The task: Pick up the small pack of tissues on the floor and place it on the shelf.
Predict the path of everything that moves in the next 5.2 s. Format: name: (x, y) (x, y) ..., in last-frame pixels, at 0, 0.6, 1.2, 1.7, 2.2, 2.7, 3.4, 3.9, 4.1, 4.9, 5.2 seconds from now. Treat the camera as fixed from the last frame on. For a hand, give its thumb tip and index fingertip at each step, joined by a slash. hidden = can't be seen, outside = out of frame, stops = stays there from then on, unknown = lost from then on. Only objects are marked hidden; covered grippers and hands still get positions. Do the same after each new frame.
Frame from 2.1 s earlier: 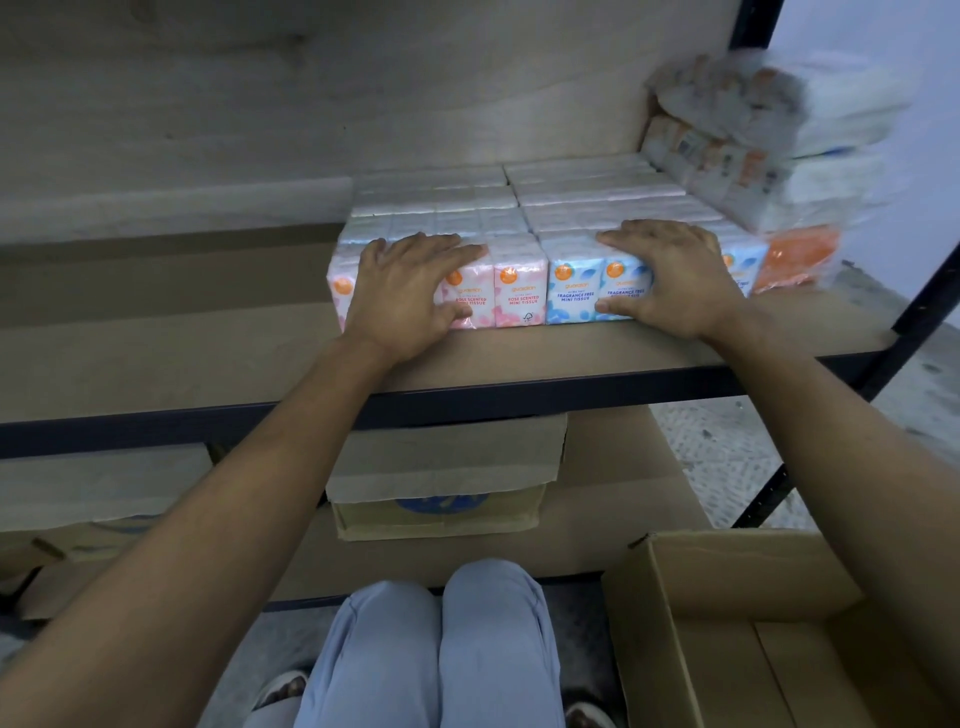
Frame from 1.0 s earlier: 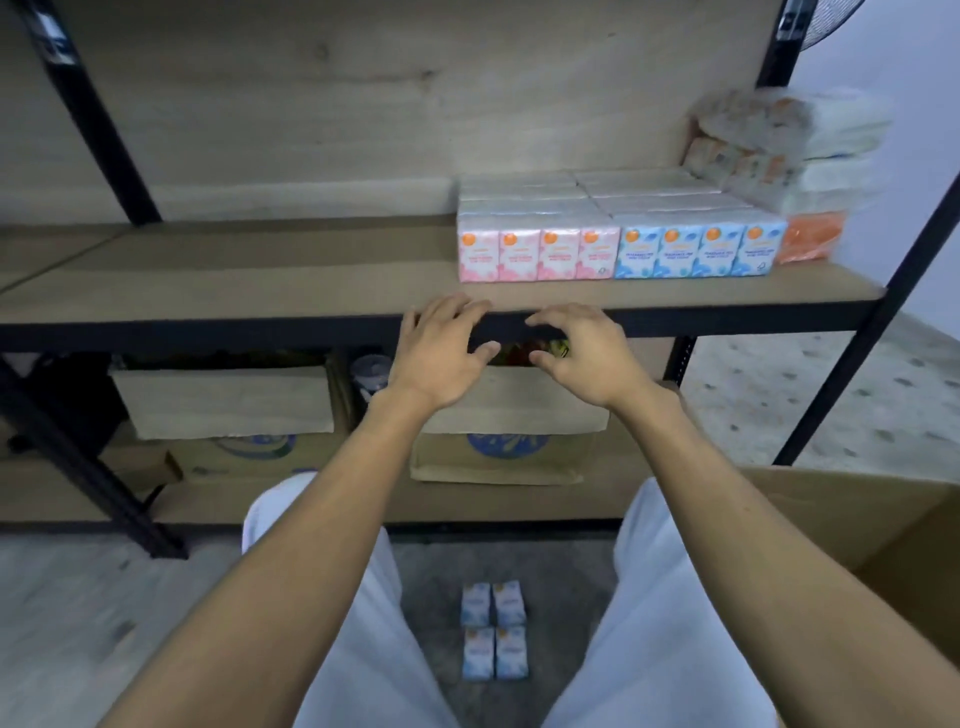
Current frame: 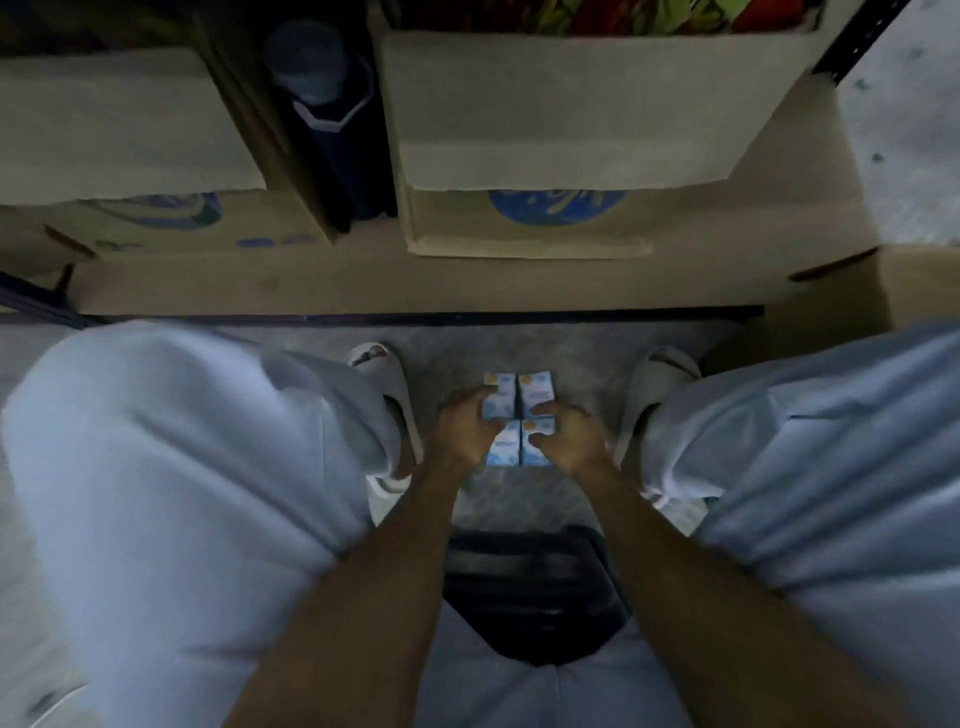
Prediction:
small blue tissue pack: (504, 444) (504, 440) (502, 443) (501, 436) (493, 402) (451, 256) outside outside outside outside outside
small blue tissue pack: (537, 441) (538, 441) (535, 445) (537, 438) (542, 402) (538, 264) outside outside outside outside outside
left hand: (504, 420)/(493, 390) (510, 458)/(501, 430) (509, 467)/(499, 429) (514, 460)/(502, 430) (500, 423)/(491, 395) (471, 302)/(446, 245) outside outside outside outside outside
right hand: (536, 433)/(535, 414) (525, 456)/(530, 429) (522, 464)/(533, 437) (531, 453)/(537, 437) (537, 417)/(541, 404) (526, 310)/(540, 262) outside outside outside outside outside

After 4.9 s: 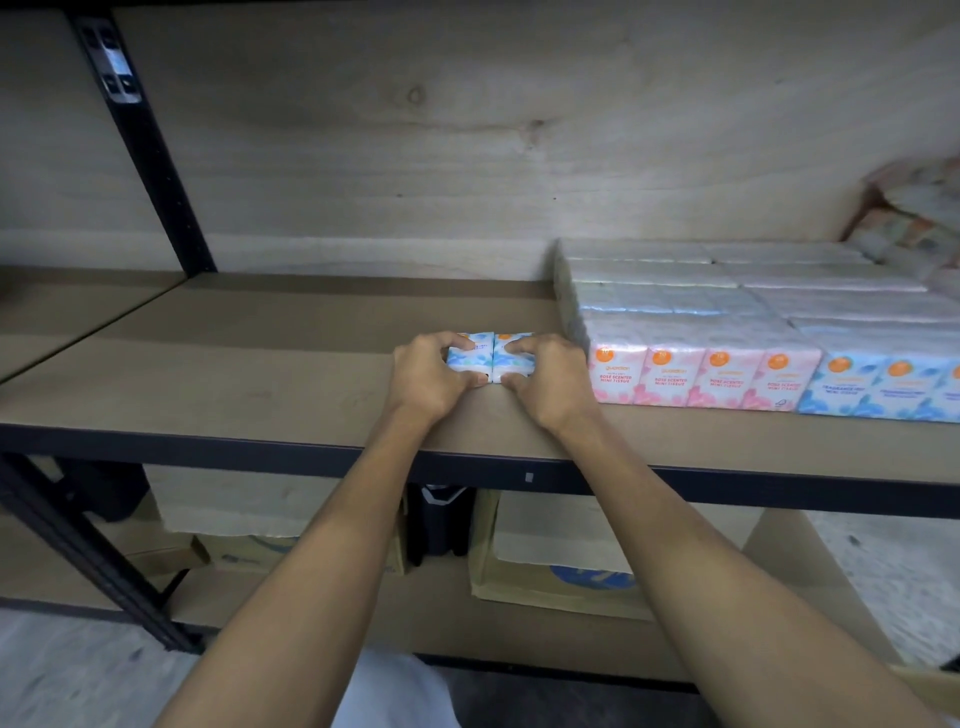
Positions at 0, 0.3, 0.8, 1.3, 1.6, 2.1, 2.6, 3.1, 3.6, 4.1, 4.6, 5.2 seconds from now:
left hand: (489, 376)/(473, 347) (485, 368)/(471, 340) (482, 365)/(468, 336) (484, 366)/(469, 334) (481, 369)/(469, 334) (505, 445)/(508, 417) (546, 680)/(548, 627) outside/(547, 725) outside outside outside outside
right hand: (504, 375)/(510, 344) (504, 365)/(508, 336) (505, 362)/(509, 334) (506, 364)/(509, 333) (514, 371)/(509, 337) (541, 464)/(526, 428) (598, 678)/(574, 621) outside outside outside outside outside

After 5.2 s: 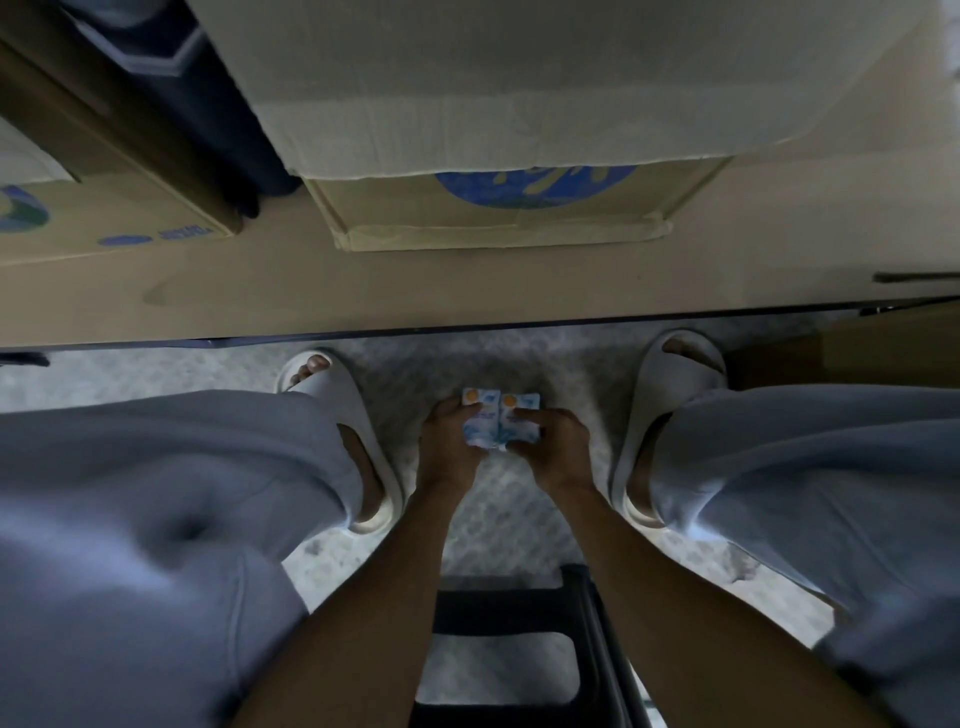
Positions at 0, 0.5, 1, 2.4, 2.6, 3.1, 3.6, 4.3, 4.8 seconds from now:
small blue tissue pack: (482, 417) (479, 419) (455, 407) hidden hidden hidden hidden hidden hidden
left hand: (490, 447)/(483, 405) (473, 445)/(472, 410) (438, 443)/(448, 404) unknown

